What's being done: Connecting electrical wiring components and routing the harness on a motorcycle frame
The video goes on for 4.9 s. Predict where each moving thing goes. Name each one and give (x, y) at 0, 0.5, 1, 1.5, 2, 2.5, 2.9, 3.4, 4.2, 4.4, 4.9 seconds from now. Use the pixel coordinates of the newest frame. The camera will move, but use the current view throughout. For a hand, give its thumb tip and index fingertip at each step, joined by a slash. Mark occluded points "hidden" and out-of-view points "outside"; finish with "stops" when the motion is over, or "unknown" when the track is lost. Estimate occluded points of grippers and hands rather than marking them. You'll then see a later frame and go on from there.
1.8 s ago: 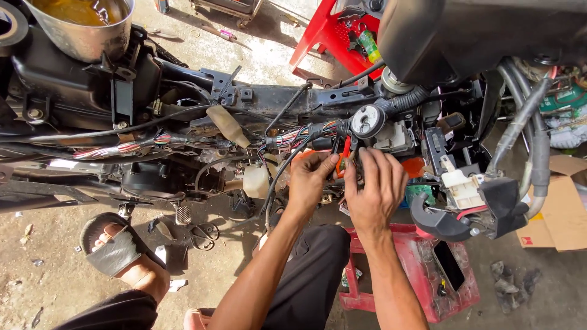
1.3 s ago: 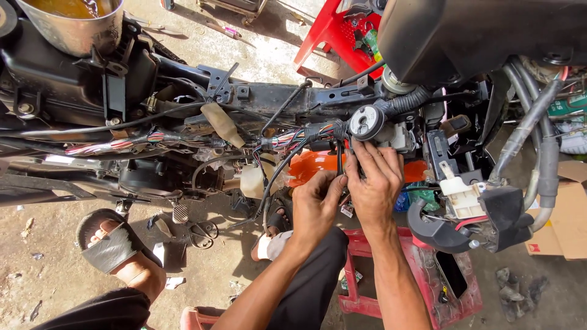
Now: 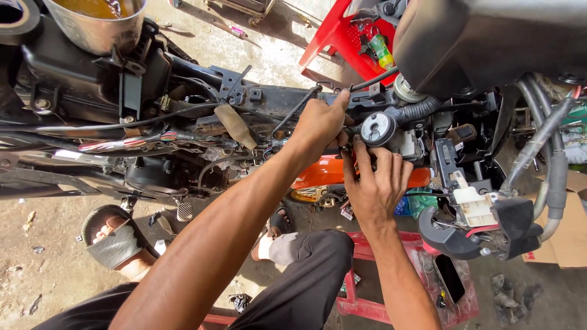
strip of black electrical tape: (344, 139) (343, 145) (337, 150) (336, 145) (333, 146) (331, 149) (335, 151) (342, 148) (345, 149) stops
left hand: (348, 96)/(351, 125) (343, 139)/(341, 149) (344, 155)/(342, 150) (342, 149)/(344, 158) (334, 148)/(343, 152) (337, 154)/(342, 163) (344, 159)/(351, 169) (335, 118)/(347, 135) (333, 145)/(347, 146) (343, 147)/(349, 145) (352, 135)/(347, 123)
right hand: (348, 149)/(355, 139) (352, 153)/(361, 142) (362, 155)/(369, 157) (368, 150)/(374, 164) (367, 153)/(373, 161) (367, 153)/(373, 158) (364, 153)/(366, 157) (367, 155)/(367, 156) stops

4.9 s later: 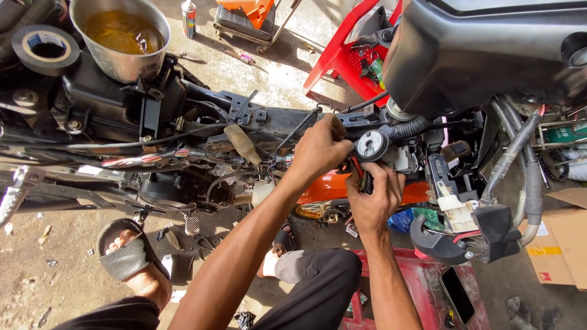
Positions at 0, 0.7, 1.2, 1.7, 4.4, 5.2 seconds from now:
strip of black electrical tape: (347, 163) hidden hidden hidden hidden (331, 199)
left hand: (350, 149)/(345, 139) (354, 149)/(350, 146) (359, 137)/(350, 149) (114, 75)/(114, 55) (54, 69)/outside (332, 211)/(335, 197)
right hand: (361, 169)/(364, 163) (361, 169)/(362, 164) (362, 173)/(365, 167) (323, 221)/(337, 213) (412, 275)/(400, 270) (342, 193)/(348, 182)

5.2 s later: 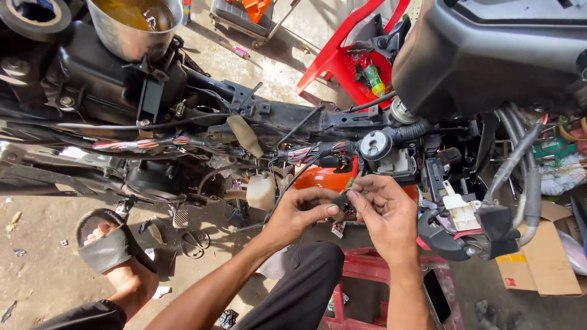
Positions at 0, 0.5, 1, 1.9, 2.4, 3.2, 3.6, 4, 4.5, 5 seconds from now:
strip of black electrical tape: (340, 199) (334, 172) (345, 165) (344, 160) (343, 161) (339, 157) (342, 158) (343, 157) (344, 162) (345, 163)
left hand: (342, 210)/(343, 197) (332, 179)/(334, 183) (343, 164)/(340, 170) (342, 159)/(349, 169) (340, 163)/(351, 170) (338, 165)/(351, 173) (335, 165)/(346, 174) (340, 165)/(348, 175) stops
right hand: (352, 194)/(358, 183) (381, 189)/(401, 160) (354, 134)/(346, 133) (343, 140)/(329, 130) (347, 143)/(329, 131) (339, 142)/(344, 142) (347, 141)/(349, 137) (349, 137)/(358, 138) (360, 140)/(345, 121) (351, 140)/(340, 121)

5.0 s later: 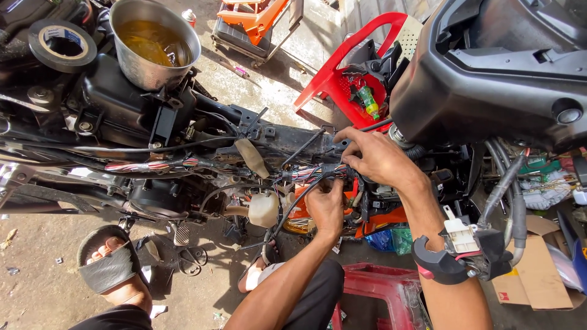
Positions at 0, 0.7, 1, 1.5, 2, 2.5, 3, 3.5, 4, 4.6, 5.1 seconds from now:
strip of black electrical tape: (340, 181) (335, 186) (331, 194) (322, 202) (332, 208) (340, 173) (346, 143) (347, 141) (349, 143) (344, 146) (336, 180)
left hand: (339, 183)/(344, 192) (338, 194)/(338, 194) (329, 210)/(330, 208) (320, 225)/(314, 214) (319, 248)/(325, 237) (368, 181)/(372, 176) (356, 108)/(353, 105) (350, 117)/(351, 115) (349, 113)/(351, 112) (342, 127)/(344, 124) (336, 213)/(336, 193)
right hand: (346, 160)/(335, 141) (355, 165)/(351, 154) (357, 185)/(352, 166) (354, 183)/(352, 169) (354, 179)/(354, 166) (359, 175)/(354, 165) (354, 176)/(356, 165) (349, 175)/(346, 159) (348, 179)/(347, 163) (342, 183)/(349, 173) (347, 183)/(345, 163)

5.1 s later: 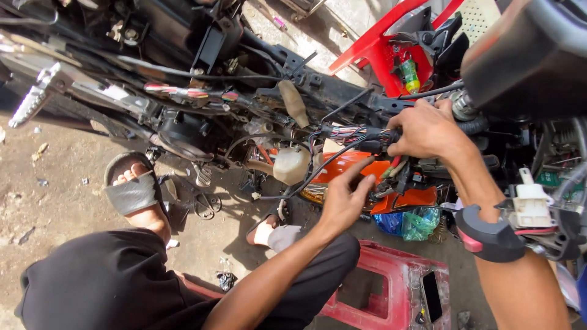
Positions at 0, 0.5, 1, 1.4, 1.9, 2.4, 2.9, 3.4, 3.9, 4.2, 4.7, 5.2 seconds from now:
strip of black electrical tape: (373, 147) (378, 147) (388, 154) (381, 166) (400, 128) (385, 132) (382, 146) (374, 147) (383, 153) (373, 150) (380, 149) (383, 157)
left hand: (372, 177)/(374, 157) (387, 146)/(388, 166) (395, 163)/(389, 175) (382, 188)/(380, 194) (430, 95)/(419, 115) (399, 99)/(397, 114) (370, 145)/(375, 165) (382, 151)/(383, 152) (388, 177)/(386, 181) (373, 161)/(356, 145) (386, 155)/(377, 155) (384, 165)/(382, 171)
right hand: (385, 150)/(386, 131) (388, 148)/(388, 130) (397, 148)/(399, 128) (402, 148)/(401, 136) (398, 147)/(402, 134) (387, 146)/(393, 131) (392, 146)/(387, 129) (394, 149)/(387, 132) stops

